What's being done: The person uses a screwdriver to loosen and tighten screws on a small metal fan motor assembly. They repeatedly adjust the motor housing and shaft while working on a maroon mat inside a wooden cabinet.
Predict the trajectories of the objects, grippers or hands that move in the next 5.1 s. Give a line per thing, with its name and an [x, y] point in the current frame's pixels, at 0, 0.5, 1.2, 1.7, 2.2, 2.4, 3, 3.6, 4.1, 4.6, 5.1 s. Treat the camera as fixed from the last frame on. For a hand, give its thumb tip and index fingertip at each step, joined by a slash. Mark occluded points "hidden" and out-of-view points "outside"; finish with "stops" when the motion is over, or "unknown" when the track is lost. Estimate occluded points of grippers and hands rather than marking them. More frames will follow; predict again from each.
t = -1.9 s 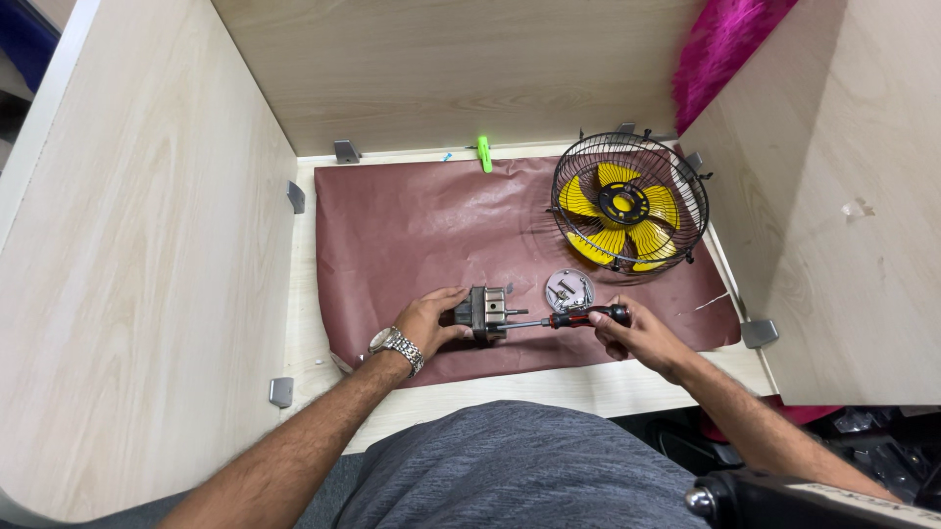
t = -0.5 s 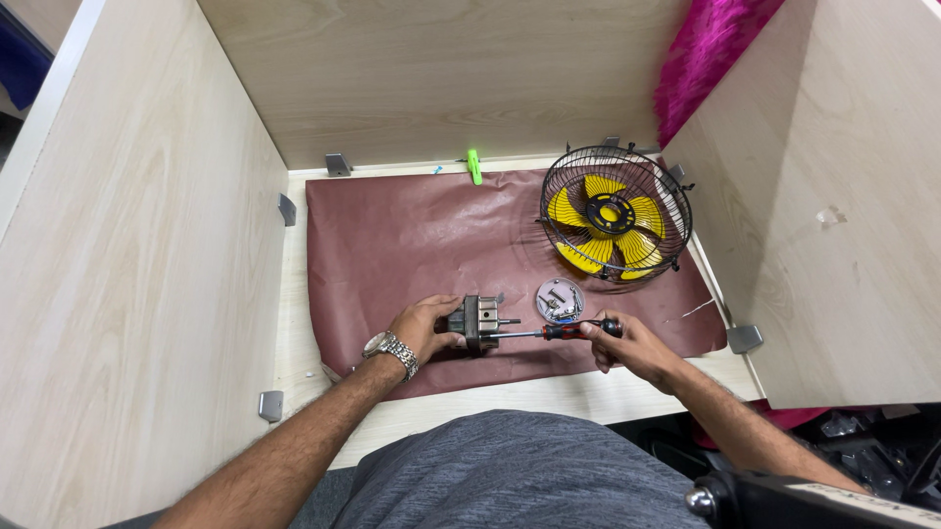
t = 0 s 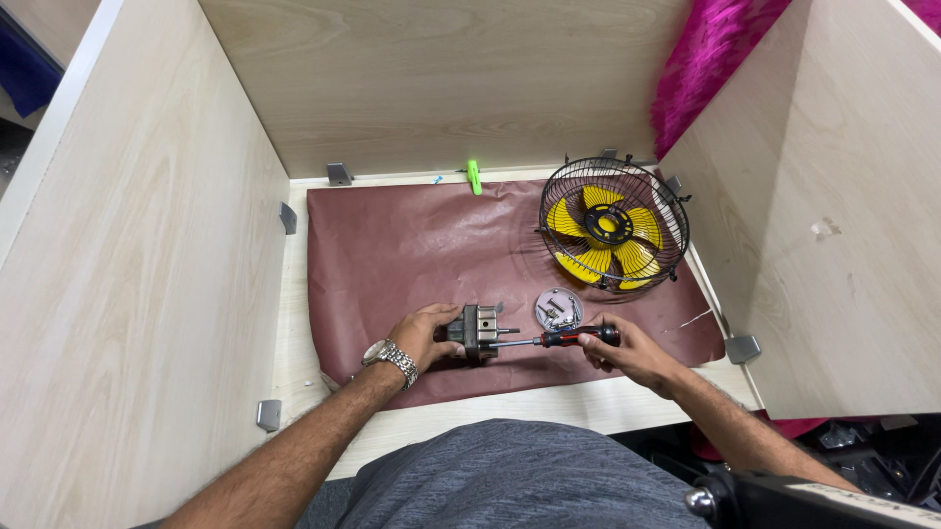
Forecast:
metal fan motor: [475, 332] [476, 332] [479, 327] [472, 316] [459, 326] stops
red and black screwdriver: [559, 338] [559, 342] [572, 365] [577, 355] [564, 356] [548, 369] [537, 340] stops
left hand: [459, 350]/[461, 308] [460, 350]/[460, 308] [487, 355]/[470, 294] [476, 352]/[452, 292] [464, 360]/[444, 293] [474, 332]/[447, 294] [468, 328]/[440, 303] stops
right hand: [583, 337]/[590, 343] [581, 334]/[587, 356] [605, 382]/[593, 377] [593, 379]/[591, 366] [581, 384]/[583, 370] [560, 389]/[570, 370] [574, 327]/[580, 322] [572, 327]/[581, 325] [573, 322]/[580, 319] [566, 315]/[559, 309] [552, 314]/[558, 305]

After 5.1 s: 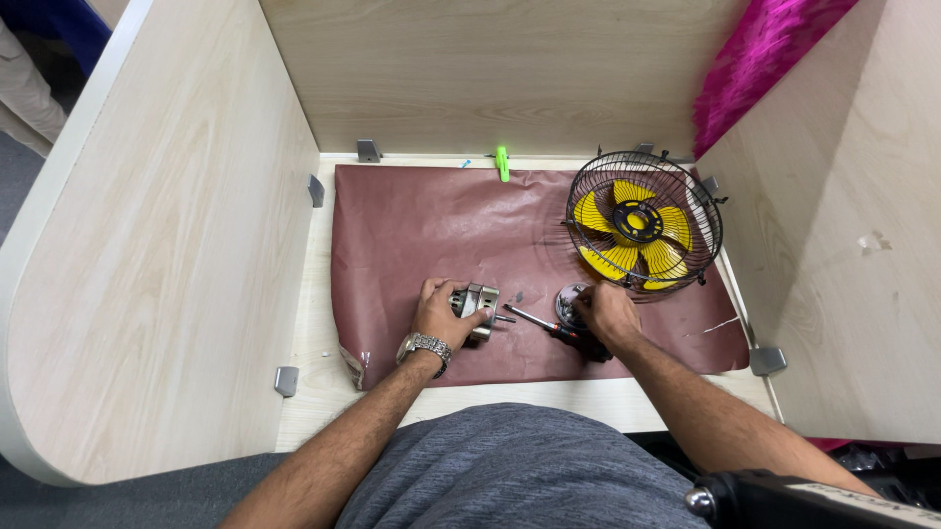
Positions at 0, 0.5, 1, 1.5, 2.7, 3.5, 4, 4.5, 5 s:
small metal screw: hidden hidden [493, 302] hidden [479, 288] [473, 289] stops
left hand: [491, 313]/[463, 286] [486, 312]/[461, 282] [492, 311]/[492, 296] [464, 283]/[456, 280] [466, 293]/[462, 284] [467, 306]/[460, 289] [468, 303]/[462, 286] [469, 303]/[451, 275] [471, 301]/[458, 267]
right hand: [574, 305]/[580, 297] [564, 294]/[573, 292] [502, 305]/[499, 313] [512, 303]/[514, 289] [490, 294]/[495, 290] [486, 292]/[486, 279] [481, 287]/[484, 283] stops

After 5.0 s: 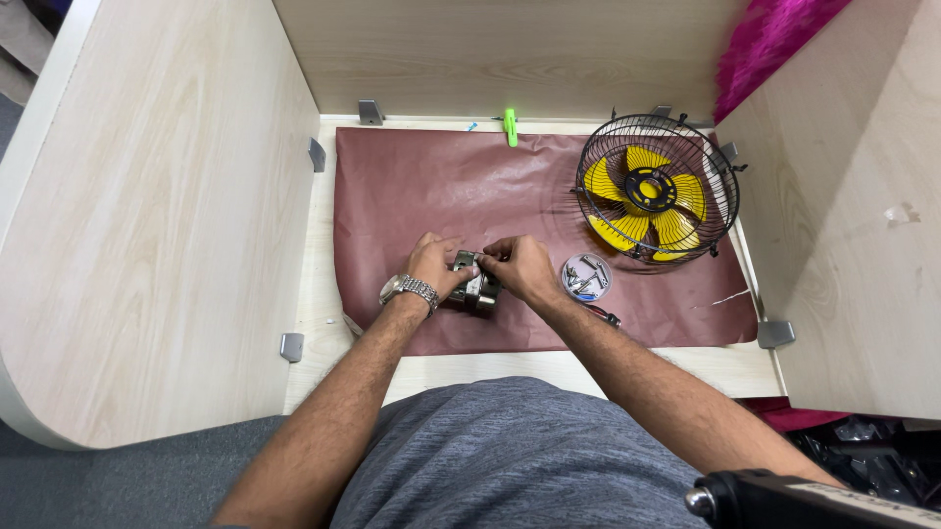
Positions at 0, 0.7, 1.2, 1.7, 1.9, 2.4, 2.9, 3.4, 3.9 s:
red and black screwdriver: [591, 309] [591, 309] [591, 309] [575, 306] [580, 293] [564, 294] [567, 284] [565, 282] [567, 274]
left hand: [476, 269]/[463, 234] [471, 273]/[460, 256] [476, 268]/[474, 246] stops
right hand: [481, 260]/[488, 252] [483, 260]/[489, 253] [515, 248]/[517, 241] [590, 333]/[601, 311] [595, 321]/[595, 309] [584, 315]/[582, 299] [584, 306]/[586, 281] [589, 290]/[585, 287] [593, 283]/[590, 279]

